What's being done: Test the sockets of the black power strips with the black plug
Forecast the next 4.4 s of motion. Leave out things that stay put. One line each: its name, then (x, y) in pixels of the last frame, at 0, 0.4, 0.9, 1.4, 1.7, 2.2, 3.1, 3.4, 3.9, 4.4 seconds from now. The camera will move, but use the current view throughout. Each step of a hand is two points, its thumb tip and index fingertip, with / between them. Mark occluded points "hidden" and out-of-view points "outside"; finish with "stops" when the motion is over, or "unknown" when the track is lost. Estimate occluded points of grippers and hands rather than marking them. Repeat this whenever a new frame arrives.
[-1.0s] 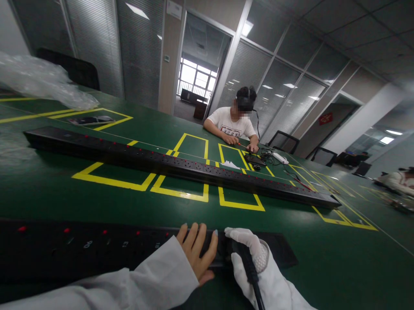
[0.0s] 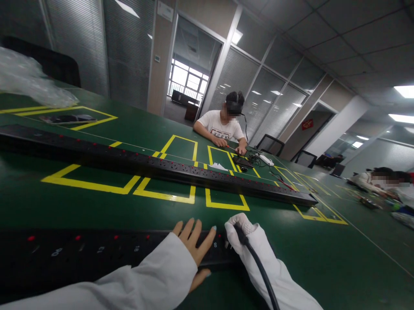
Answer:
black plug with cord: (240, 244) (234, 252) (230, 246) stops
left hand: (207, 270)/(213, 228) (215, 271)/(220, 229) stops

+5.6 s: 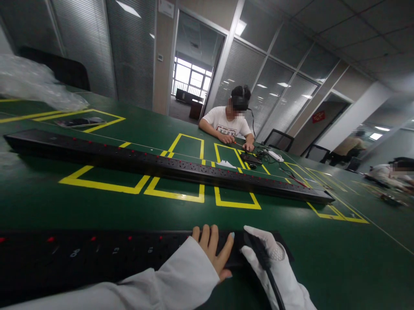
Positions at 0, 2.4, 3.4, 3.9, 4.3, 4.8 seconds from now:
black plug with cord: (254, 244) hidden (203, 289) (203, 289) hidden hidden
long black power strip: (129, 257) (142, 215) (201, 190) (202, 189) (205, 185) (197, 185)
long black power strip: (191, 173) hidden (200, 172) (203, 172) (204, 170) (199, 169)
left hand: (231, 276)/(232, 234) (101, 222)/(113, 193) (185, 185)/(184, 176) (186, 183)/(186, 175) (187, 177)/(187, 170) (153, 155)/(155, 149)
right hand: (246, 244)/(248, 228) (268, 214)/(266, 203) (228, 180)/(227, 166) (220, 173)/(222, 171) stops

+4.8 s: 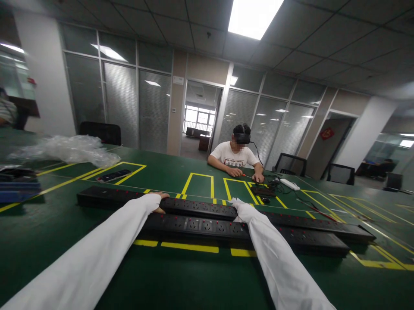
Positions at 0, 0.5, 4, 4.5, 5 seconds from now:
long black power strip: (210, 210) (208, 206) (213, 302) (233, 290) (233, 289)
left hand: (168, 202)/(170, 196) (166, 195)/(168, 186) (166, 289)/(161, 261) (155, 269)/(162, 261) (153, 270)/(164, 260)
right hand: (231, 211)/(231, 209) (237, 214)/(235, 204) (157, 242)/(169, 251) unknown

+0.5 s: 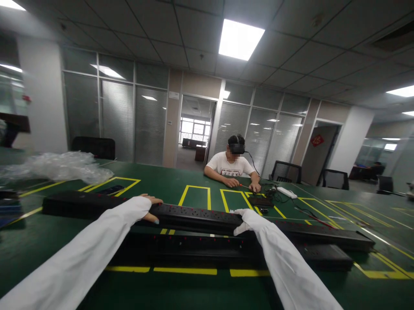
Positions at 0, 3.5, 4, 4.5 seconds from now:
long black power strip: (204, 220) outside outside outside
left hand: (159, 211)/(162, 202) outside/(153, 290) (145, 301)/(154, 289) (143, 302)/(157, 288)
right hand: (234, 228)/(232, 216) (148, 268)/(161, 278) unknown

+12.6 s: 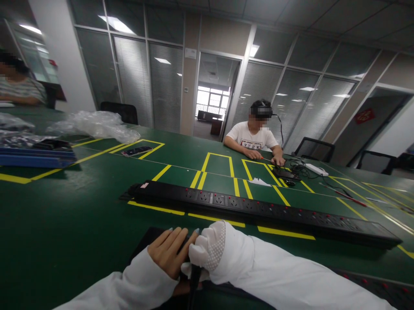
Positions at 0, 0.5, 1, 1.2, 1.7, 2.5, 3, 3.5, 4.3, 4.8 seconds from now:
black plug with cord: (195, 270) (195, 269) (195, 261) (195, 267) (196, 270) hidden hidden hidden (204, 253) (203, 255)
left hand: (194, 271)/(195, 236) (194, 268)/(192, 238) (193, 274)/(192, 239) (194, 273)/(191, 240) (193, 274)/(190, 242) (181, 242)/(198, 227) unknown
right hand: (184, 261)/(198, 259) (184, 263)/(195, 253) (187, 263)/(193, 242) (185, 260)/(191, 247) (185, 256)/(195, 257) (183, 261)/(187, 247) unknown

